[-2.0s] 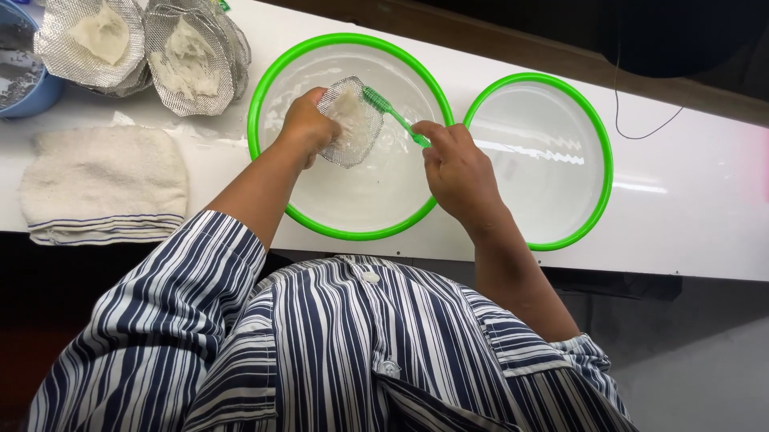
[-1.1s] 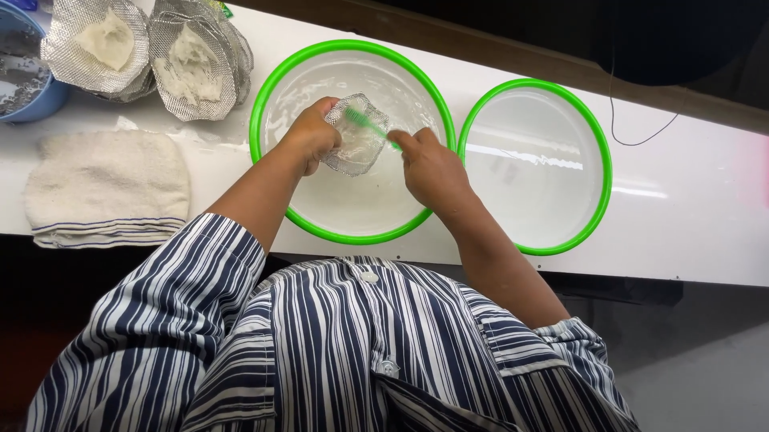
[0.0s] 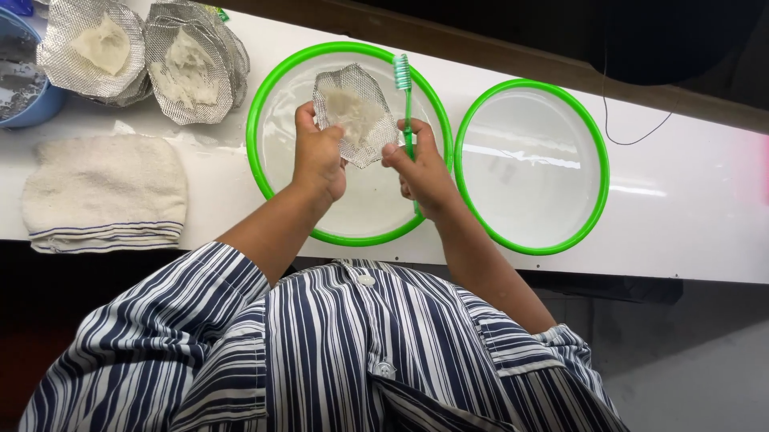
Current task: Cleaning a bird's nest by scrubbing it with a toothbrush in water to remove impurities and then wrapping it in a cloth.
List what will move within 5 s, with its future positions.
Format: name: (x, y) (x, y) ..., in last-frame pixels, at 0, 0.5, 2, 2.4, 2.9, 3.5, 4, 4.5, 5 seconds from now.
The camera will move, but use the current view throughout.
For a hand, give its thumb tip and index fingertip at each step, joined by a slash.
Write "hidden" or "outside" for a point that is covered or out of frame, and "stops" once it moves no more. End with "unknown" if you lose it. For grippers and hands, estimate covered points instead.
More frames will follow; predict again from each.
green toothbrush: (408, 126) (404, 95) (399, 144) (391, 154) (434, 146) (500, 173) (549, 188) (533, 183) (538, 172)
wire mesh holder: (354, 115) (384, 154) (359, 121) (360, 124) (353, 120) (350, 72) (512, 142) (515, 146) (505, 141)
white bird's nest: (353, 113) (381, 157) (360, 132) (361, 135) (354, 133) (350, 75) (509, 149) (513, 152) (502, 152)
left hand: (338, 129)/(324, 103) (361, 146)/(356, 95) (347, 145)/(341, 113) (348, 143)/(343, 113) (331, 134)/(342, 104) (333, 85)/(322, 41) (497, 165)/(499, 127) (512, 169)/(491, 131) (503, 163)/(481, 129)
right hand: (387, 145)/(399, 125) (420, 133)/(397, 107) (428, 158)/(415, 149) (421, 168)/(409, 160) (456, 195)/(450, 165) (501, 218)/(509, 193) (564, 220)/(558, 198) (552, 212)/(542, 195) (555, 202)/(547, 184)

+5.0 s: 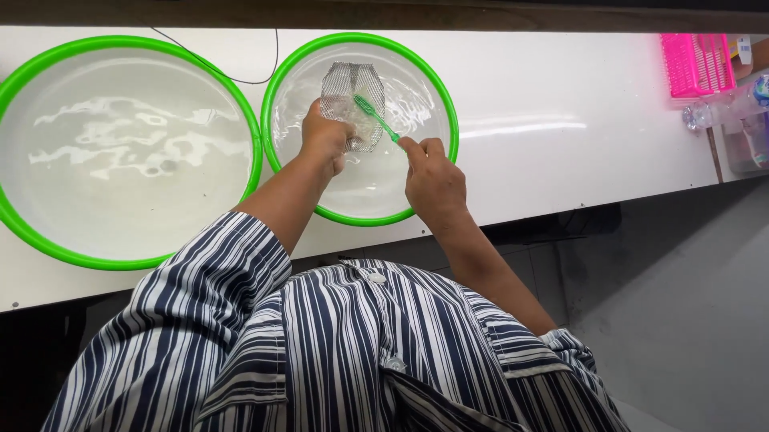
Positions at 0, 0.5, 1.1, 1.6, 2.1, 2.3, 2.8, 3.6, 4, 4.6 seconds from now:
green toothbrush: (390, 132) (389, 136) (392, 118) (374, 137) (387, 141) (382, 139) (372, 117) (375, 124) (373, 127) (390, 118)
wire mesh holder: (352, 107) (347, 104) (347, 103) (350, 103) (345, 92) (345, 92) (347, 96) (344, 96) (345, 93) (336, 93)
white bird's nest: (353, 119) (351, 112) (349, 116) (352, 116) (352, 104) (352, 90) (356, 100) (353, 100) (353, 95) (344, 103)
left hand: (354, 131)/(327, 99) (347, 134)/(321, 96) (323, 95)/(330, 96) (331, 111)/(312, 100) (345, 126)/(324, 91) (346, 125)/(317, 90) (348, 123)/(328, 95) (344, 114)/(311, 92) (348, 118)/(321, 87) (340, 119)/(307, 89)
right hand: (416, 160)/(404, 143) (418, 161)/(404, 143) (419, 154)/(404, 128) (401, 162)/(387, 141) (414, 170)/(401, 145) (409, 165)/(396, 146) (401, 147)/(388, 126) (405, 150)/(391, 131) (402, 153)/(387, 133) (417, 144)/(403, 121)

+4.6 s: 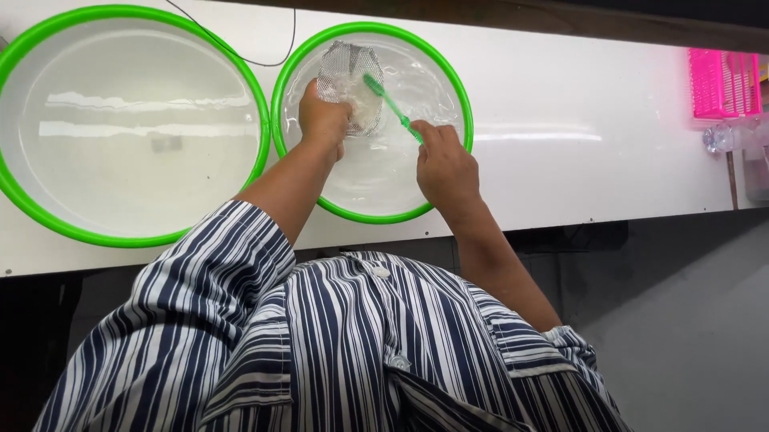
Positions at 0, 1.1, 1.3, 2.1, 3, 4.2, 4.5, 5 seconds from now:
green toothbrush: (402, 119) (395, 136) stops
wire mesh holder: (350, 89) (326, 91) (328, 110) (73, 92) outside (22, 163) stops
white bird's nest: (357, 100) (329, 107) (325, 120) (50, 111) outside outside outside hidden
left hand: (352, 116)/(321, 83) (298, 103)/(301, 62) (302, 104)/(313, 73) outside outside outside outside outside
right hand: (428, 147)/(415, 123) (440, 129)/(442, 106) (379, 70)/(335, 81) (129, 89)/(91, 84) outside/(51, 193) outside (53, 182)/(74, 168) outside

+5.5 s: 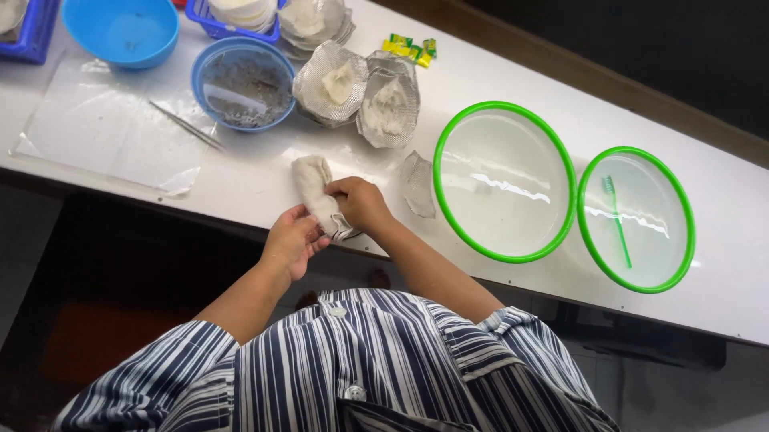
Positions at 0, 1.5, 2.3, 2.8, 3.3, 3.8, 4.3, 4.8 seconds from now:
white cloth with blue stripes: (322, 198) (501, 180) (535, 187) (513, 178) (520, 183) (463, 153) (332, 190) (318, 198)
left hand: (317, 218)/(311, 206) (540, 190)/(530, 192) (555, 197)/(552, 198) (546, 173)/(537, 169) (575, 162)/(561, 151) (492, 153)/(473, 146) (339, 206)/(304, 171) (306, 192)/(289, 194)
right hand: (338, 194)/(327, 190) (497, 138)/(501, 139) (527, 139)/(528, 166) (502, 139)/(509, 157) (517, 123)/(514, 137) (493, 94)/(516, 85) (359, 175)/(356, 152) (328, 224)/(340, 194)

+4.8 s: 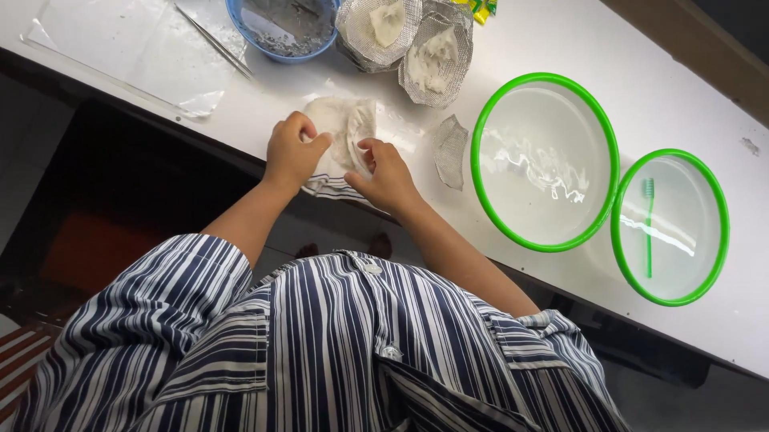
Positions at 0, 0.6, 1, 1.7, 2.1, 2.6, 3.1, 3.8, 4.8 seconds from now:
wire mesh holder: (449, 152) (449, 152) (449, 152) (449, 152) (448, 154) (419, 145) (410, 151) (469, 197) outside
white bird's nest: hidden (360, 138) (360, 143) (407, 158) (485, 187) (416, 144) (404, 149) (453, 186) outside
left hand: (329, 137)/(311, 136) (327, 157)/(306, 133) (341, 157)/(331, 137) (332, 115)/(326, 80) (423, 157)/(424, 130) (393, 156)/(402, 118) (382, 163)/(384, 119) (431, 204)/(428, 168) outside
right hand: (347, 176)/(363, 147) (377, 164)/(368, 146) (375, 158)/(375, 137) (452, 159)/(415, 143) (542, 198)/(497, 172) (425, 156)/(420, 129) (419, 181)/(428, 166) (509, 184)/(512, 168) (464, 109)/(459, 103)

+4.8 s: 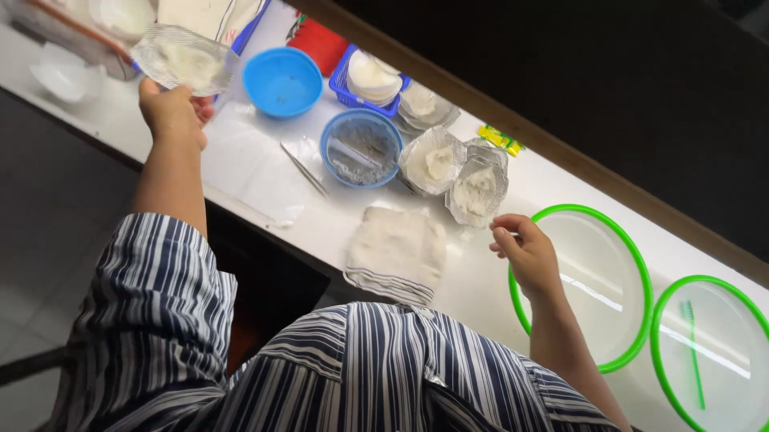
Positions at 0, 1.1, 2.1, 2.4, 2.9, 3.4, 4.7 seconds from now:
green toothbrush: (694, 355) (694, 355) (694, 355) (694, 355) (664, 334) (749, 330) (603, 305)
wire mesh holder: (477, 191) (477, 191) (554, 250) (562, 263) (563, 275) (564, 281) (575, 287)
white bird's nest: (477, 191) (477, 191) (558, 248) (565, 261) (563, 275) (562, 280) (573, 287)
left hand: (187, 98)/(175, 73) (228, 67)/(215, 89) (538, 248)/(542, 218) (552, 260)/(554, 237) (552, 269)/(551, 253) (548, 277)/(551, 257) (564, 277)/(563, 267)
right hand: (500, 231)/(496, 224) (500, 176)/(507, 183) (613, 241)/(608, 238) (699, 357)/(684, 348) (662, 361)/(657, 361) (750, 365)/(748, 338) (619, 329)/(607, 312)

